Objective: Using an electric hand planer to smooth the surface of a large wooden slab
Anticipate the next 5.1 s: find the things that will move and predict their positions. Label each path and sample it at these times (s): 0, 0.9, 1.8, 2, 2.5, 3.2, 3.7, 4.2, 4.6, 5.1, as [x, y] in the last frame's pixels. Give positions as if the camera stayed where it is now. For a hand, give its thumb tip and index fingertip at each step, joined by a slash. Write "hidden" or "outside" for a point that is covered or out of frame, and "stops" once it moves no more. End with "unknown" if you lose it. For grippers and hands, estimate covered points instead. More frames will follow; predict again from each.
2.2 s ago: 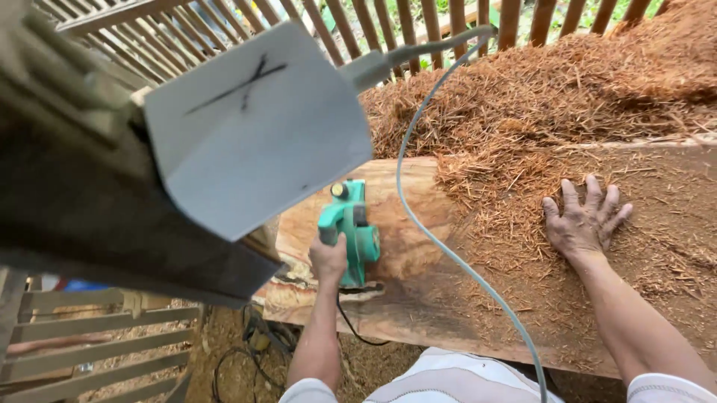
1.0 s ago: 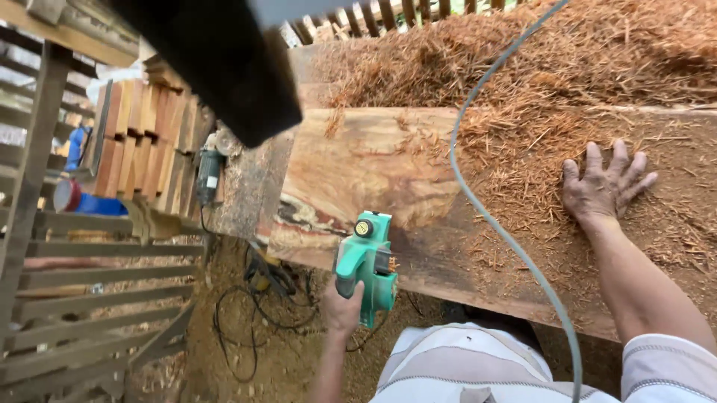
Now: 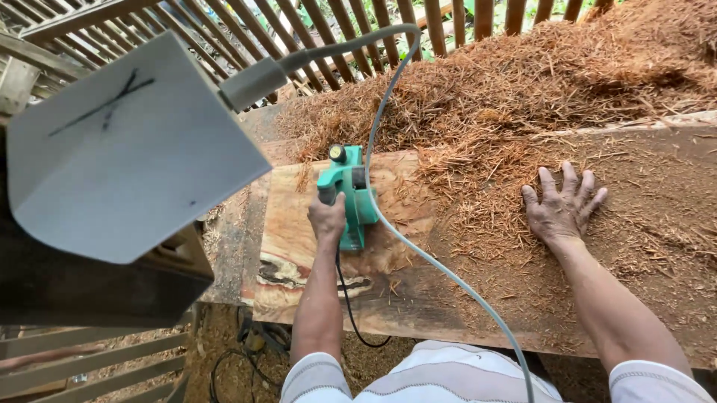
green electric hand planer: [347, 195] [352, 237] [351, 332] [341, 343] [328, 243] [327, 197] [308, 284] [303, 187] [300, 247] [294, 328]
clump of wood shavings: hidden hidden [377, 319] [525, 216] [594, 203] stops
left hand: [342, 194]/[331, 192] [350, 246]/[339, 246] [349, 351]/[340, 352] [338, 362]/[331, 366] [322, 242]/[311, 243] [314, 195]/[292, 197] [301, 293]/[297, 295] [295, 182]/[290, 184] [293, 199]/[294, 201] [288, 340]/[287, 343]
right hand: [524, 190]/[539, 174] [394, 225]/[396, 198] [389, 287]/[384, 290] [544, 209]/[536, 211] [470, 229]/[486, 208] [469, 228]/[486, 206] [467, 230]/[482, 207] [466, 230]/[480, 204] [466, 233]/[482, 207] [469, 237]/[482, 210]

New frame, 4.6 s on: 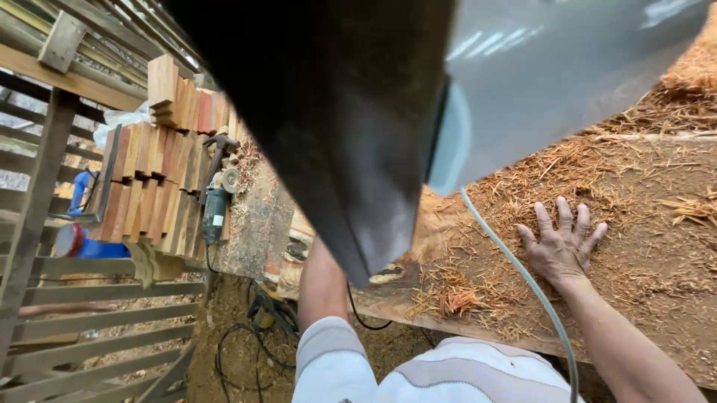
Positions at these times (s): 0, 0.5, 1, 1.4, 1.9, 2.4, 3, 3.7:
green electric hand planer: [341, 229] [329, 310] [336, 282] [341, 256] [347, 226] [331, 287] [341, 294] [354, 303]
left hand: [335, 180]/[335, 183] [322, 320]/[319, 323] [320, 247]/[321, 251] [331, 225]/[333, 238] [331, 233]/[333, 259] [324, 298]/[321, 306] [328, 210]/[336, 205] [349, 310]/[345, 305]

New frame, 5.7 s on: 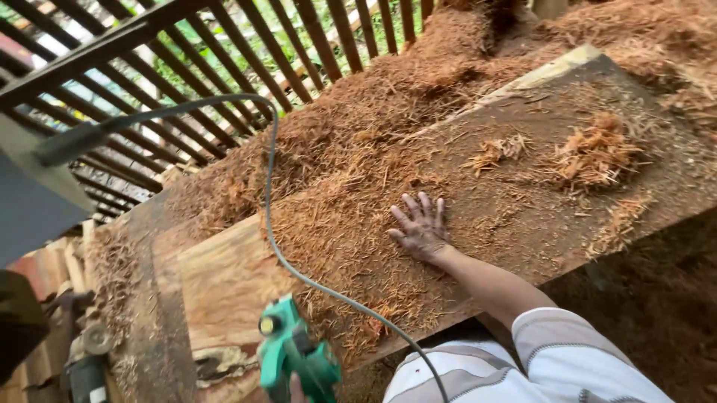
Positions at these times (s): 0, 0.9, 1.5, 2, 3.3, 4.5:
green electric hand planer: [295, 354] [248, 242] [295, 388] [260, 311] [280, 391] [248, 264]
left hand: [282, 343]/[272, 345] [242, 244]/[239, 251] outside [258, 322]/[255, 325] outside [237, 256]/[234, 261]

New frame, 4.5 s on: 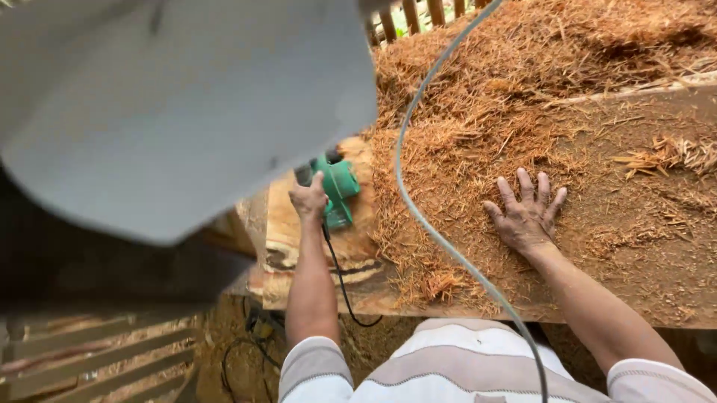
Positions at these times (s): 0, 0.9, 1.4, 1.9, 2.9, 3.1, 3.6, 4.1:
green electric hand planer: [333, 185] [411, 305] [413, 305] [424, 311] [428, 224] [420, 176] [429, 177] [466, 326]
left hand: [325, 174]/[321, 177] [413, 317]/[411, 322] [414, 316]/[407, 320] [427, 328]/[421, 318] [419, 228]/[413, 221] [412, 179]/[409, 173] [429, 183]/[412, 167] [472, 348]/[467, 337]
right hand: [487, 201]/[501, 180] [430, 283]/[423, 261] [465, 276]/[461, 277] [549, 337]/[542, 337] [601, 283]/[627, 253] [598, 283]/[624, 253] [603, 282]/[630, 254] [608, 284]/[631, 252]

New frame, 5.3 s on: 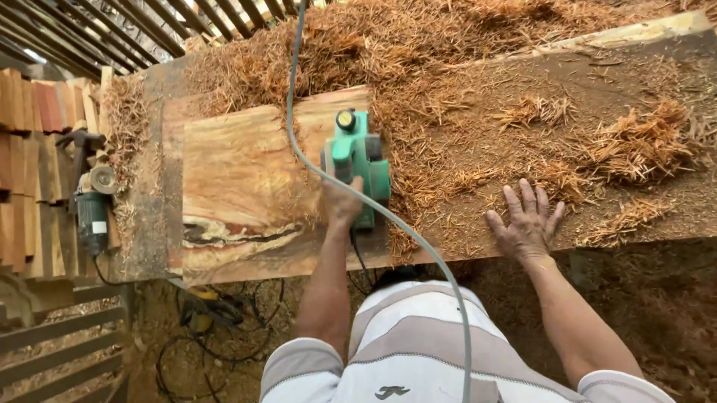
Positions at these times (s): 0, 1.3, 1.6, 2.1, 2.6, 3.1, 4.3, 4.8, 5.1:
green electric hand planer: [356, 166] [332, 211] [327, 174] [312, 91] [332, 184] [335, 168] [316, 221] [296, 106] [290, 108]
left hand: [362, 179]/[345, 162] [332, 227]/[329, 223] [328, 185]/[324, 181] [310, 72]/[301, 82] [325, 193]/[333, 198] [329, 174]/[338, 188] [309, 235]/[319, 242] [282, 95]/[274, 88] [272, 87]/[280, 98]
right hand: [490, 214]/[507, 189] [490, 209]/[505, 185] [425, 231]/[421, 203] [406, 216]/[402, 198] unknown

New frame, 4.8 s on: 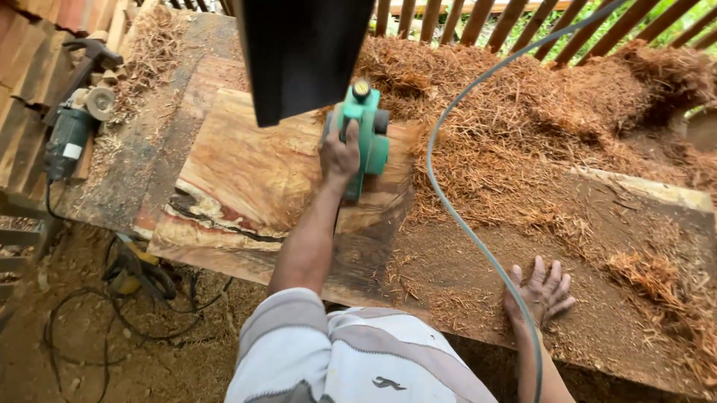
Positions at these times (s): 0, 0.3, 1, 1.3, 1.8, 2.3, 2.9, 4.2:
green electric hand planer: [358, 137] [354, 137] [303, 236] [321, 147] [316, 176] [307, 233] [342, 126] [364, 135]
left hand: [353, 123]/[342, 109] [349, 113]/[345, 122] [289, 246]/[291, 241] [310, 134]/[303, 123] [303, 167]/[295, 146] [292, 238]/[295, 237] [332, 100]/[325, 97] [353, 114]/[342, 116]

